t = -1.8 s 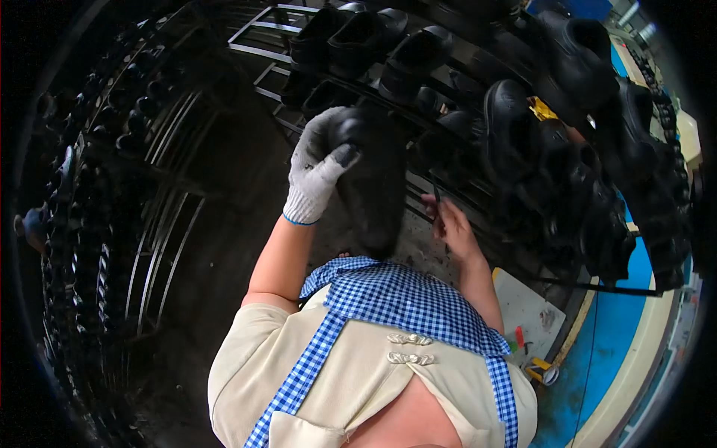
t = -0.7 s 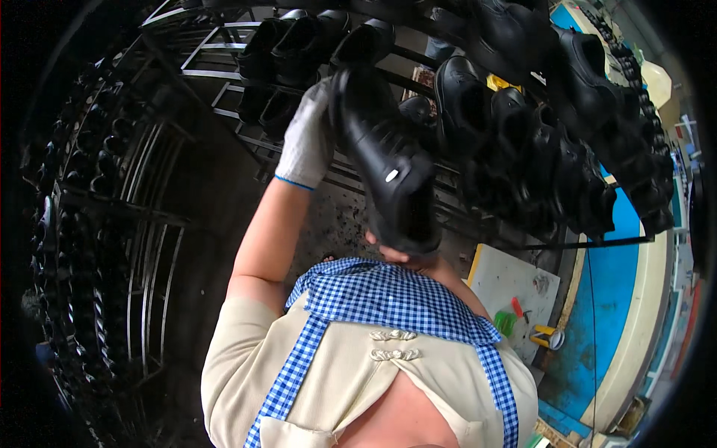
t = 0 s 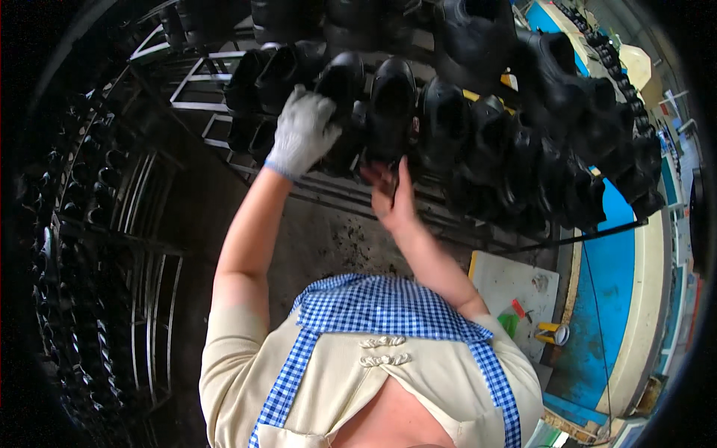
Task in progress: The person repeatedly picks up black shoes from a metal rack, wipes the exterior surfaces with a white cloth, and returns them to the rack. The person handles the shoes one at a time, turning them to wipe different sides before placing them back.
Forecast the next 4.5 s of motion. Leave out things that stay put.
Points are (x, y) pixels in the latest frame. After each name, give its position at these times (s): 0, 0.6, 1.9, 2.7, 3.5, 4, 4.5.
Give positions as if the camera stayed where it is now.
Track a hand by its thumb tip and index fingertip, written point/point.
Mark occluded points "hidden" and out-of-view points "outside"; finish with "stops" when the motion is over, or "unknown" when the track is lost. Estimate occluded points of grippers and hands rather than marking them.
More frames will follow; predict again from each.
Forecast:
black leather shoe: (338, 95) (298, 193) (328, 179) (329, 206) (336, 207) (324, 236) (329, 259)
small trimming knife: hidden hidden hidden (368, 212) (368, 214) (368, 216) (372, 256)
left hand: (331, 127)/(331, 106) (280, 218)/(287, 192) (310, 143)/(311, 139) (319, 201)/(314, 178) (284, 181)/(268, 153) (341, 217)/(343, 171) (364, 244)/(376, 205)
right hand: (407, 159)/(377, 167) (337, 243)/(341, 173) (498, 235)/(490, 240) (372, 222)/(362, 226) (384, 234)/(373, 230) (370, 210)/(356, 192) (394, 237)/(395, 228)

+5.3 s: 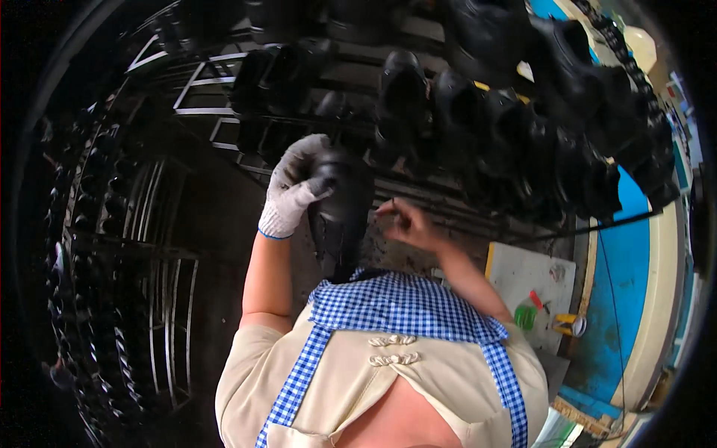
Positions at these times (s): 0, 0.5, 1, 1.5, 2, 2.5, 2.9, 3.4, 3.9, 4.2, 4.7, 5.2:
black leather shoe: (339, 213) (339, 129) hidden hidden hidden hidden (365, 153) stops
small trimming knife: (393, 213) (371, 196) (353, 183) hidden hidden hidden hidden hidden hidden hidden hidden hidden
metal shoe rack: (429, 129) (429, 129) (429, 129) (429, 129) (429, 129) (429, 129) (400, 151) (356, 154) (354, 160) (358, 186) (340, 167) (275, 181)
left hand: (327, 186)/(323, 143) (273, 137)/(262, 121) (277, 120)/(265, 93) (430, 168)/(435, 159) (478, 180)/(483, 174) (327, 123)/(342, 117) (274, 168)/(284, 163) (250, 183)/(260, 181) (275, 223)/(280, 219) (259, 245)/(275, 238) (224, 287)/(236, 274) (178, 325)/(182, 308)
right hand: (386, 231)/(379, 209) (373, 174)/(341, 185) (339, 178)/(328, 186) (446, 239)/(436, 236) (459, 245)/(448, 240) (500, 248)/(488, 243) (565, 208)/(556, 198) (554, 155)/(542, 150) (550, 168)/(538, 162) (540, 167)/(527, 159) (516, 155)/(501, 145) (432, 115)/(411, 107)

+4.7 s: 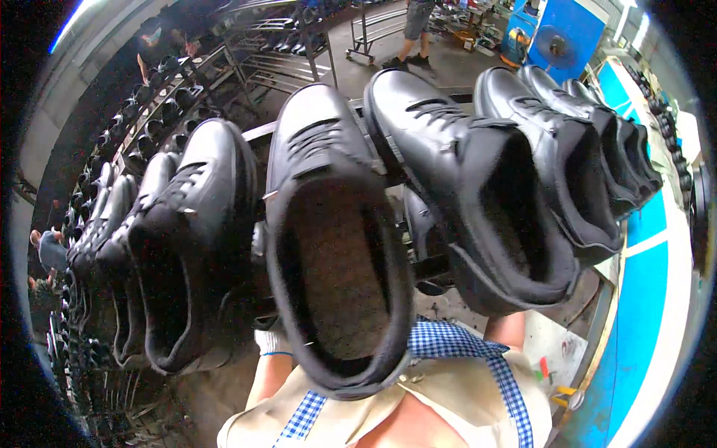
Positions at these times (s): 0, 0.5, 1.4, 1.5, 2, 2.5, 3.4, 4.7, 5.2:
black leather shoe: (273, 209) (273, 209) (273, 209) (273, 209) (273, 209) (273, 209) (273, 209) (161, 352) (180, 366)
metal shoe rack: (387, 241) (319, 233) (230, 199) (228, 193) (229, 186) (228, 173) (140, 280) stops
left hand: (250, 308)/(264, 299) (195, 321)/(203, 307) (175, 318)/(176, 302) (178, 316)/(178, 302) (176, 317)/(174, 305) (167, 310)/(167, 299) (178, 290)/(180, 283) (179, 359)/(176, 349) (211, 354)/(210, 346)
right hand: (549, 260)/(539, 246) (484, 206)/(467, 192) (379, 150)/(356, 139) (376, 150)/(355, 139) (346, 137)/(331, 131) (314, 121)/(308, 117) (291, 232)/(299, 239) (208, 328)/(183, 313) (212, 329)/(193, 325)

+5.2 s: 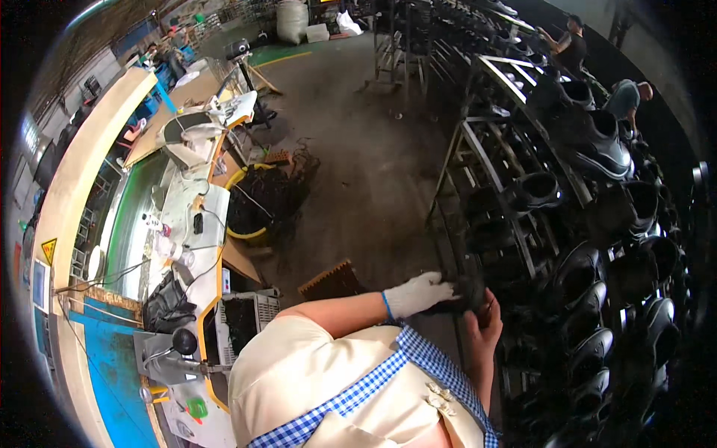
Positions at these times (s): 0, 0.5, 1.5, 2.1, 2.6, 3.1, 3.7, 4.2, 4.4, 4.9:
black leather shoe: (462, 291) (445, 225) (391, 231) (415, 240) (421, 213) (439, 201) (436, 208) (414, 217) (409, 211) (420, 221)
small trimming knife: hidden (491, 256) (422, 246) (448, 239) (474, 232) (474, 231) (474, 229) (456, 238) (450, 241) hidden
left hand: (448, 289)/(455, 289) (437, 238)/(450, 224) (419, 246)/(399, 246) (423, 241)/(411, 248) (399, 234)/(416, 211) (427, 264)/(434, 246) (400, 217)/(411, 211) (376, 156)/(394, 159) (382, 163)/(382, 155) (434, 208)/(431, 184)
right hand: (468, 311)/(486, 289) (473, 245)/(480, 231) (432, 250)/(433, 235) (437, 256)/(444, 244) (456, 241)/(458, 242) (457, 242)/(455, 232) (457, 248)/(455, 229) (449, 265)/(436, 246) (447, 251)/(435, 247) (459, 235)/(460, 218)

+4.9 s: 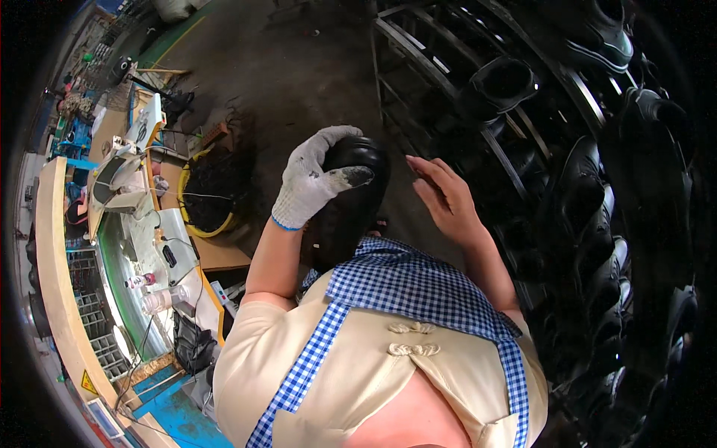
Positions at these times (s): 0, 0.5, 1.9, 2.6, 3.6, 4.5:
black leather shoe: (350, 202) (388, 168) (538, 124) stops
black leather shoe: (497, 86) (497, 86) (418, 76) (398, 115) (386, 173) (399, 28)
left hand: (365, 173)/(352, 135) (329, 88)/(341, 85) (382, 88)/(388, 75) (376, 219)/(380, 202) (362, 155)/(327, 119) (382, 58)/(362, 37)
right hand: (415, 187)/(411, 161) (417, 247)/(439, 193) (492, 194)/(515, 184) (428, 175)/(426, 157) (425, 189)/(402, 187) (391, 108)/(373, 116)

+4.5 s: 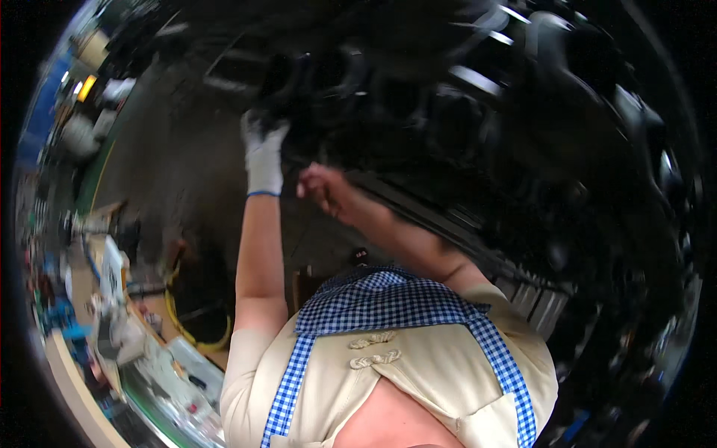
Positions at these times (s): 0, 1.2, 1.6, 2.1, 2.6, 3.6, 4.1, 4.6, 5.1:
black leather shoe: (280, 87) hidden hidden hidden hidden (574, 226) stops
black leather shoe: hidden hidden hidden (459, 342) (482, 340) (499, 379) (504, 356) (521, 360) (517, 351)
small trimming knife: hidden hidden hidden hidden hidden (505, 428) (525, 403) hidden hidden
metal shoe rack: (454, 123) (396, 156) (397, 160) (564, 278) stops
left hand: (281, 124)/(254, 113) (285, 142)/(290, 132) (382, 233)/(388, 235) (476, 287)/(477, 291) (493, 335)/(521, 320) (484, 327)/(477, 334) (486, 304)/(490, 301) (514, 359)/(523, 354) (493, 359)/(512, 361)
right hand: (313, 165)/(301, 180) (498, 269)/(512, 269) (494, 292)/(509, 291) (442, 389)/(455, 393) (411, 386)/(426, 380) (497, 413)/(511, 417) (501, 382)/(528, 388) (506, 377)/(536, 379) (485, 373)/(529, 370)

